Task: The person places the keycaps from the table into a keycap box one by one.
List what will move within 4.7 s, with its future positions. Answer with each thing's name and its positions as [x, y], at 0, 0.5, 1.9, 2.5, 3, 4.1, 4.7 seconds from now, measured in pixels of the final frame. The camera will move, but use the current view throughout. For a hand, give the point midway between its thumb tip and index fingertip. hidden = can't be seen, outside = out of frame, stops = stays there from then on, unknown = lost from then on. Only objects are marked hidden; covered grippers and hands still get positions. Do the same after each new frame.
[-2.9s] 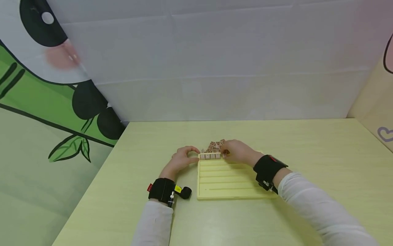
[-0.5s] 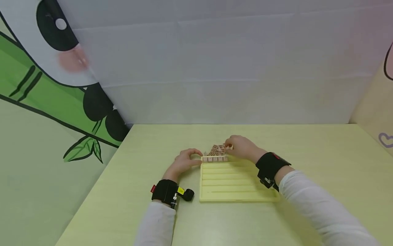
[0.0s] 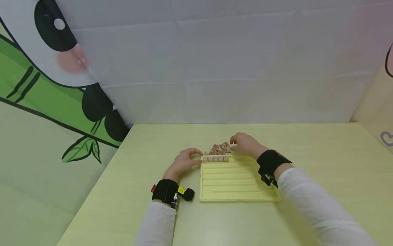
left hand: [198, 158] [199, 156] [200, 155] [198, 157] [199, 155] [202, 150] [203, 148]
right hand: [224, 147] [221, 147] [222, 143] [223, 144] [221, 142] [224, 136] [227, 141]

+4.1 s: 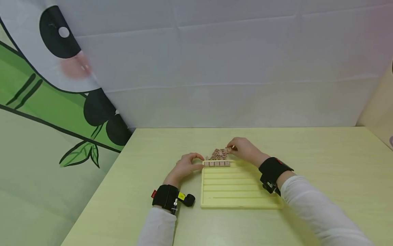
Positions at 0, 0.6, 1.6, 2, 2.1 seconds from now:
small pinkish-beige keycap: [230, 150] [233, 155] [233, 161] [232, 164] hidden
right hand: [223, 150] [225, 155] [229, 163] [227, 166] unknown

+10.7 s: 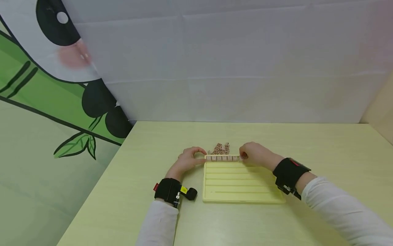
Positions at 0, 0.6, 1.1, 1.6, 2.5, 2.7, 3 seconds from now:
wider pinkish-beige keycap: [241, 159] [241, 160] [240, 164] [237, 169] [235, 177] stops
left hand: [201, 157] [201, 158] [200, 160] [197, 164] [194, 168] [193, 169] unknown
right hand: [236, 160] [237, 162] [236, 165] [232, 169] [225, 168] [223, 161] unknown

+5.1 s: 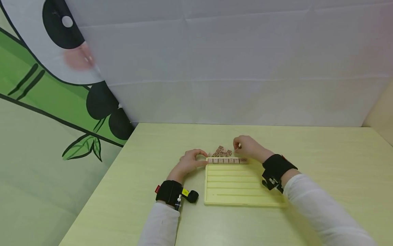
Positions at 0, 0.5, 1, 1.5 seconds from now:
small pinkish-beige keycap: [238, 148] [236, 150] [235, 156] hidden
right hand: [229, 150] [227, 150] [227, 158] unknown

